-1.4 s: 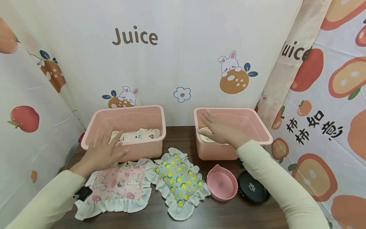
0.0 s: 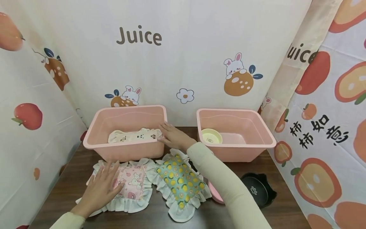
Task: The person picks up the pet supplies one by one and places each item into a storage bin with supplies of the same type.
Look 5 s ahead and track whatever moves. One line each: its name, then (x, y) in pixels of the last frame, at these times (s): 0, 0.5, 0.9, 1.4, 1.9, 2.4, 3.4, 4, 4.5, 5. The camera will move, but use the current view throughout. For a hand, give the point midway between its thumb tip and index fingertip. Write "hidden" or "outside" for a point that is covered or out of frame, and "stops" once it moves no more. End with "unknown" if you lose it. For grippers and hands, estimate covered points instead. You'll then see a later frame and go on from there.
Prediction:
pink cartoon-print ruffled pillow: (119, 184) (119, 184) (119, 184) (119, 182) (119, 182) (117, 185) (113, 187) (111, 185) (110, 177) (110, 166)
left hand: (121, 174) (125, 180) (126, 182) (128, 182) (128, 182) (125, 183) (119, 187) (115, 183) (114, 175) (113, 165)

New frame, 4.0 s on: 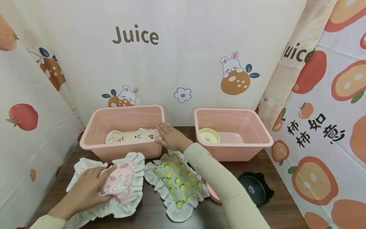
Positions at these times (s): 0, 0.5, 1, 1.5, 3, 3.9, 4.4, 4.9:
pink cartoon-print ruffled pillow: (108, 186) (106, 177) (105, 166) (104, 155) (117, 111) (121, 110) (126, 117) (130, 125)
left hand: (112, 184) (111, 176) (109, 166) (108, 154) (121, 112) (126, 111) (131, 118) (135, 126)

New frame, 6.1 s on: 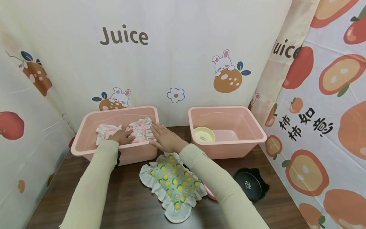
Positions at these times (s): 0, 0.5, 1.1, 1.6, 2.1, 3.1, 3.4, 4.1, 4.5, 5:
left hand: (132, 133) (131, 135) (132, 135) (131, 134) (132, 131) (150, 160) (152, 168) (143, 170) (144, 175) (135, 178)

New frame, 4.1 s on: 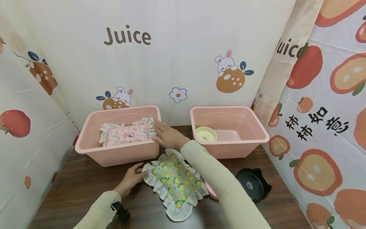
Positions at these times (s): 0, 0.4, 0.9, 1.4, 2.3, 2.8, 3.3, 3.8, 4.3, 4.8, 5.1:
green lemon-print ruffled pillow: (176, 181) (175, 181) (168, 183) (160, 190) (157, 192) (157, 192) (157, 192) (157, 193) (157, 193) (151, 198) (146, 199)
left hand: (145, 169) (146, 174) (137, 177) (126, 188) (129, 177) (152, 189) (160, 194) (161, 197) (161, 197) (154, 200) (149, 200)

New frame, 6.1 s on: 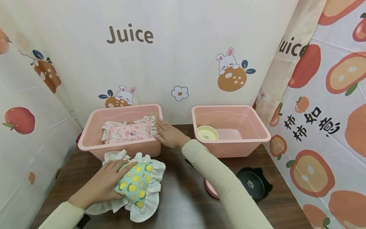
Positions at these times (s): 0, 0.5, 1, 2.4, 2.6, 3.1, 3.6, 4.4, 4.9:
green lemon-print ruffled pillow: (127, 182) (117, 169) (113, 161) (115, 119) (117, 115) (122, 118) (126, 122) (129, 127) (129, 127)
left hand: (131, 182) (118, 166) (111, 160) (113, 117) (116, 115) (121, 116) (127, 122) (132, 128) (133, 128)

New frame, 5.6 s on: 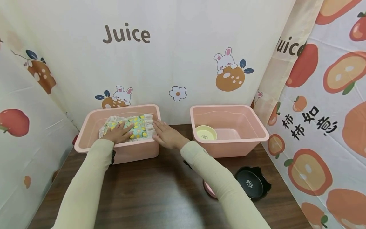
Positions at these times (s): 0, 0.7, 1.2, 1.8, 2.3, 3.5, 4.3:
left hand: (132, 128) (131, 129) (131, 127) (139, 122) (169, 120) (204, 132) (204, 133)

